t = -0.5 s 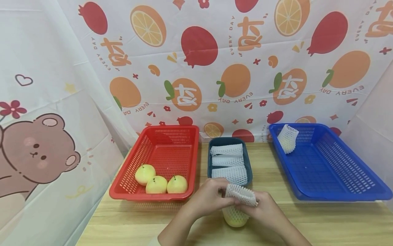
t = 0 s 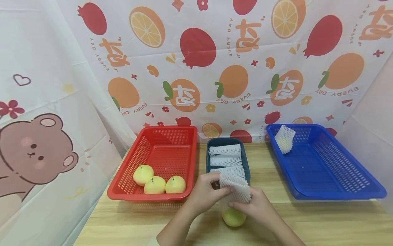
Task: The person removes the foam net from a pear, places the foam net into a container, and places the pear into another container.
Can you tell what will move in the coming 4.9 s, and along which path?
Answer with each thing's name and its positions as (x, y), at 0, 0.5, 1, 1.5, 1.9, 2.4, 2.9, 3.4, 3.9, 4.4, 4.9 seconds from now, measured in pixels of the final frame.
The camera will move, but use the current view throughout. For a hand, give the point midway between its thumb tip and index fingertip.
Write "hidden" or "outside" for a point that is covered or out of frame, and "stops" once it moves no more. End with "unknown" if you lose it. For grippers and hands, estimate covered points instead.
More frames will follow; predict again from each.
white foam net: (235, 189) (222, 183) (222, 170) (228, 163) (229, 164) (227, 165) (229, 167) (234, 166) stops
left hand: (225, 186) (215, 176) (208, 170) (204, 164) (211, 168) (217, 181) (217, 190) (217, 190) (222, 192) (231, 211) (230, 209)
right hand: (220, 197) (221, 188) (230, 172) (237, 162) (233, 165) (227, 169) (226, 167) (221, 186) (220, 190) (221, 186) (223, 183)

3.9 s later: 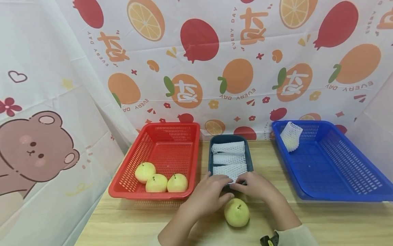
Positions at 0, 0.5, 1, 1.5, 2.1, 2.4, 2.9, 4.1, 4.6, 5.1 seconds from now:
yellow pear: (236, 213) (238, 214) (238, 214) (236, 212) (232, 193) (229, 187) (227, 183) (207, 171) (185, 165) (165, 161)
left hand: (224, 191) (233, 212) (232, 209) (230, 203) (223, 180) (219, 174) (217, 169) (200, 166) (180, 161) (160, 158)
right hand: (223, 189) (224, 185) (225, 182) (226, 180) (224, 173) (216, 178) (212, 179) (197, 172) (182, 172) (174, 187)

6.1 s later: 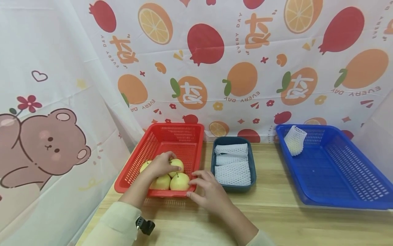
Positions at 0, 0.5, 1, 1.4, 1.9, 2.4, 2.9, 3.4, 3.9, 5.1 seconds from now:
yellow pear: (295, 146) (295, 146) (295, 146) (295, 146) (295, 146) (295, 146) (295, 146) (293, 145) (294, 144) (292, 134)
white foam net: (295, 139) (295, 139) (295, 139) (295, 139) (295, 139) (295, 139) (295, 139) (294, 139) (294, 139) (294, 130)
left hand: (168, 165) (168, 161) (174, 153) (207, 171) (222, 187) stops
right hand: (176, 190) (176, 190) (185, 184) (214, 173) (230, 170) (240, 147) (276, 114) (287, 127) (288, 134) (289, 123)

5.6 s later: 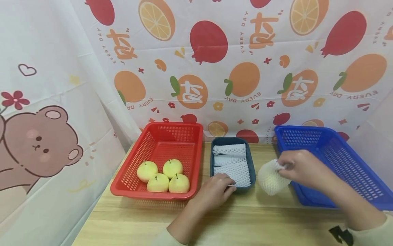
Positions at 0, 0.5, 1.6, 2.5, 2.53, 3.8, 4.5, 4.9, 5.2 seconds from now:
yellow pear: (272, 180) (252, 207) (238, 212) stops
white foam net: (274, 176) (253, 204) (239, 207) (239, 206) (239, 206) (239, 191) (236, 178) (236, 177) (233, 183)
left hand: (226, 188) (235, 196) (225, 206) (231, 202) (231, 202) (230, 186) (218, 172) (218, 167) (219, 171)
right hand: (269, 170) (248, 199) (230, 200) (232, 200) (232, 200) (224, 197) (229, 186) stops

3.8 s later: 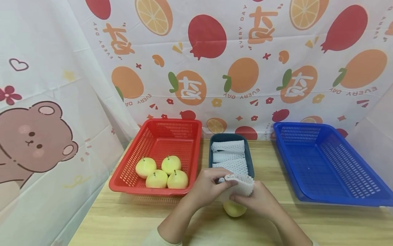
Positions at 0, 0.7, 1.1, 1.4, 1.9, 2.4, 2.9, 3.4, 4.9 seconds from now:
white foam net: (236, 187) (234, 174) (234, 173) (230, 179) (227, 168) (236, 158) (234, 152) (228, 154) (227, 159)
left hand: (228, 182) (216, 168) (215, 163) (217, 168) (209, 158) (209, 159) (221, 173) (222, 177) (226, 180)
right hand: (222, 192) (227, 182) (230, 181) (227, 182) (230, 171) (244, 156) (239, 150) (230, 154) (226, 160)

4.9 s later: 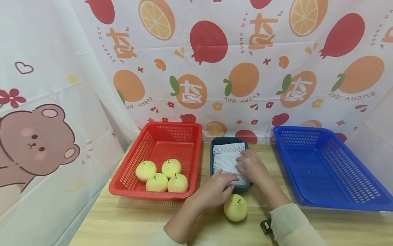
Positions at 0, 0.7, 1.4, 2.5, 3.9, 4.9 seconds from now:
yellow pear: (235, 208) (236, 209) (235, 209) (219, 184) (209, 167) (185, 159)
left hand: (227, 184) (233, 202) (232, 199) (213, 171) (204, 161) (179, 155)
right hand: (226, 164) (228, 160) (231, 162) (205, 182) (202, 167) (178, 164)

